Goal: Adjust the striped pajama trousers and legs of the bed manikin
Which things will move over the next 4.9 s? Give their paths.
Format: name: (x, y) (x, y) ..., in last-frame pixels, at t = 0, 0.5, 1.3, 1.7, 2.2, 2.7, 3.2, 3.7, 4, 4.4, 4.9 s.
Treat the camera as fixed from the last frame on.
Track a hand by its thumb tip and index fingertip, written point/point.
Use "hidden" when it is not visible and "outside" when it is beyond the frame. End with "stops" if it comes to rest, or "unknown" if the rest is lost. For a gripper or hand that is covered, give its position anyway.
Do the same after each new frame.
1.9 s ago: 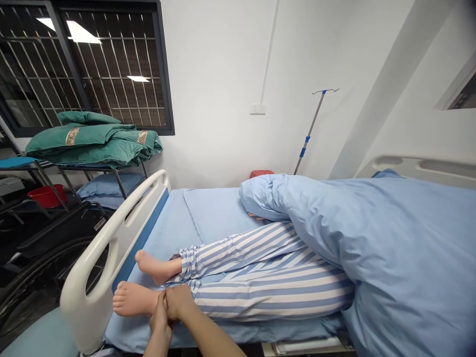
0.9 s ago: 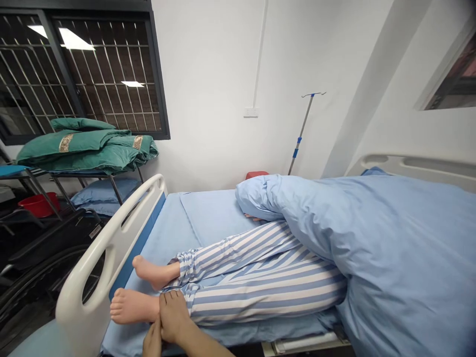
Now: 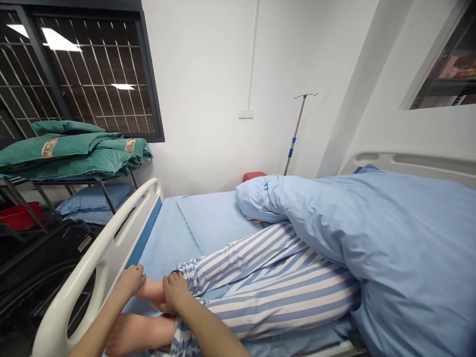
right hand: (161, 309)/(166, 280) (162, 304)/(165, 278) (165, 312)/(165, 279) (167, 311)/(165, 278) (168, 311)/(165, 281) (167, 310)/(165, 279) (168, 311)/(166, 280) (167, 312)/(165, 280) (166, 313)/(165, 279) (166, 311)/(166, 280) (160, 312)/(161, 289)

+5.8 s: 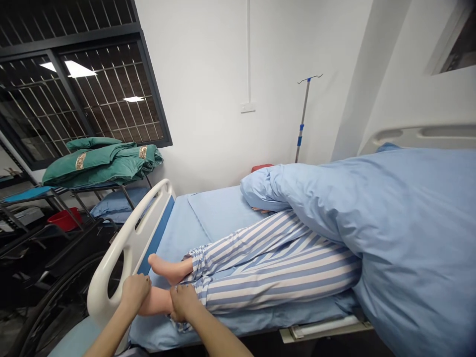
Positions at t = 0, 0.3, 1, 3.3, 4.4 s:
manikin's right foot and lower leg: (170, 270) (170, 270) (170, 270) (161, 264) (161, 264)
right hand: (170, 317)/(173, 293) (171, 315)/(173, 291) (171, 316)/(173, 292) (173, 287)/(170, 261) (173, 286)/(171, 260)

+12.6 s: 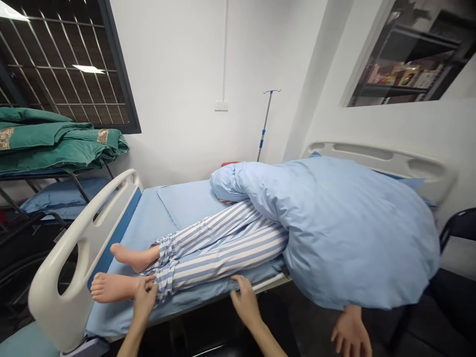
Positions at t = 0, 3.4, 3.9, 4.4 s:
left hand: (155, 282)/(151, 278) (121, 282)/(108, 288) unknown

